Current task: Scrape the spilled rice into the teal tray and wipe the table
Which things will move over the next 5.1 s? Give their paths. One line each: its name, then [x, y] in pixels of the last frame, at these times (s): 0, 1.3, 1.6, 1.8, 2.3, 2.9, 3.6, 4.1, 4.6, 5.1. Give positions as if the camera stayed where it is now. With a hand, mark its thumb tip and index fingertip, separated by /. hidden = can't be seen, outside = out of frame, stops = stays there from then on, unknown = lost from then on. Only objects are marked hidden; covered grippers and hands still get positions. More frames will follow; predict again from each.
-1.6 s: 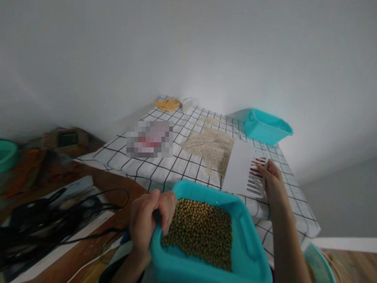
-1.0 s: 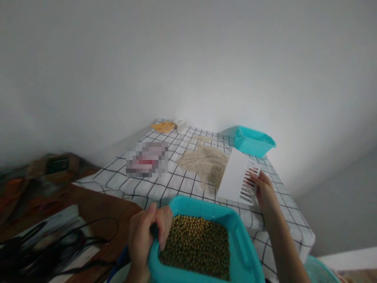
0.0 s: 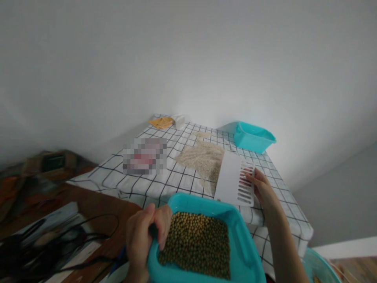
teal tray of green beans: [204, 242] [201, 230] [200, 223] [200, 219] [203, 223] [203, 225] [203, 228] [203, 229] [204, 234] [203, 235]
white slotted plastic scraper: [235, 179] [245, 169] [251, 150] [235, 142] [234, 141] [227, 142] [234, 143] [235, 145] [239, 145] [237, 148]
right hand: [245, 174]/[245, 171] [257, 169]/[256, 166] [263, 150]/[263, 147] [245, 140]/[245, 135] [243, 141]/[243, 136] [236, 142]/[237, 138] [243, 141]/[244, 138] [242, 142]/[244, 139] [248, 142]/[249, 138] [246, 144]/[246, 140]

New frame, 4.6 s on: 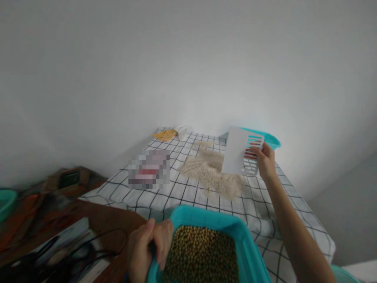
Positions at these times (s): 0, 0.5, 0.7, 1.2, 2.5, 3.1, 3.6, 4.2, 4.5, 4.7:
teal tray of green beans: [209, 250] [208, 252] [208, 252] [207, 255] [208, 259] [208, 260] [209, 261] [209, 261] [212, 261] [225, 261]
white slotted plastic scraper: [242, 152] [240, 155] [235, 158] [227, 160] [227, 168] [228, 170] [227, 173] [233, 173] [233, 175] [237, 175]
pile of spilled rice: [213, 172] [211, 172] [210, 172] [203, 171] [200, 171] [200, 171] [200, 170] [203, 170] stops
left hand: [154, 220]/[160, 263] [155, 221]/[161, 267] [155, 221]/[160, 265] [156, 222]/[162, 269] [156, 220]/[162, 271] [156, 221]/[160, 271] [155, 221]/[162, 269] [155, 220]/[162, 268] [161, 218]/[166, 269] [171, 221]/[179, 271]
right hand: [251, 148]/[251, 144] [248, 150]/[248, 146] [243, 152]/[243, 148] [235, 155]/[235, 151] [234, 161]/[233, 156] [235, 161]/[234, 155] [233, 163]/[233, 157] [237, 163]/[236, 156] [238, 164]/[236, 157] [242, 166]/[240, 160]

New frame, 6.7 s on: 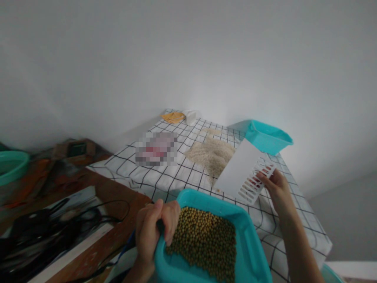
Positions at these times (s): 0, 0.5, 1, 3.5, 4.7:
teal tray of green beans: [211, 239] [210, 239] [211, 239] [212, 224] hidden
white slotted plastic scraper: [245, 172] [245, 174] [243, 177] [254, 145] [250, 168]
right hand: [258, 174]/[259, 170] [258, 176]/[259, 172] [256, 178]/[256, 172] [265, 153]/[269, 151] [264, 172]/[266, 167]

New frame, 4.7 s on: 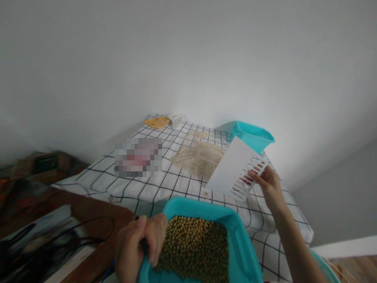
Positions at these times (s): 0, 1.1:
white slotted plastic scraper: [237, 169] [225, 179]
right hand: [249, 172]/[251, 167] [238, 176]/[237, 171]

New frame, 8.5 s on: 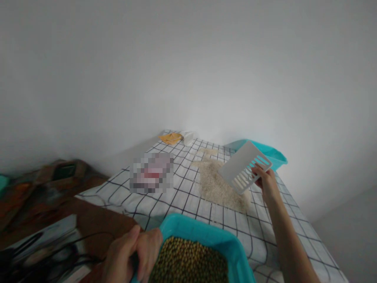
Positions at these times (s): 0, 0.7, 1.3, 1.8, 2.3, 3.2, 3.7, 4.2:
teal tray of green beans: hidden [195, 259] [196, 264] [195, 265] [195, 270] [194, 272] stops
white slotted plastic scraper: [245, 167] [236, 161] [228, 162] [228, 165] [213, 174] [208, 188] [220, 178] [212, 190]
pile of spilled rice: [220, 187] [220, 190] [223, 191] [235, 205] stops
right hand: [251, 168]/[255, 173] [246, 165]/[244, 164] [238, 167]/[237, 165] [239, 171]/[239, 171] [226, 176]/[225, 174] [221, 186]/[219, 183] [234, 176]/[231, 174] [224, 189]/[221, 185]

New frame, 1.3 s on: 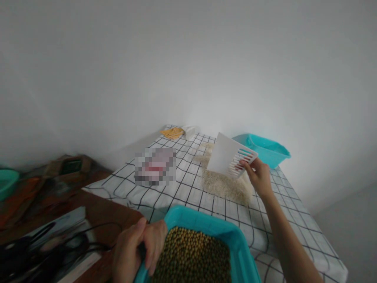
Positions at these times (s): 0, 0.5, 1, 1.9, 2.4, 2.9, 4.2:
teal tray of green beans: [199, 252] [198, 253] [198, 257] [198, 259] [198, 258] [198, 260] [199, 262]
white slotted plastic scraper: [230, 156] [230, 159] [215, 167] [210, 181] [222, 172] [214, 184] [214, 181]
pile of spilled rice: [225, 183] [237, 196] stops
left hand: [144, 220]/[145, 260] [146, 219]/[148, 263] [145, 220]/[146, 269] [145, 222]/[149, 274] [143, 222]/[148, 271] [144, 222]/[151, 275] [144, 224]/[149, 273]
right hand: [240, 161]/[239, 159] [241, 164]/[241, 165] [228, 169]/[227, 168] [223, 179]/[221, 177] [236, 170]/[233, 167] [226, 182]/[223, 178] [228, 185]/[225, 180]

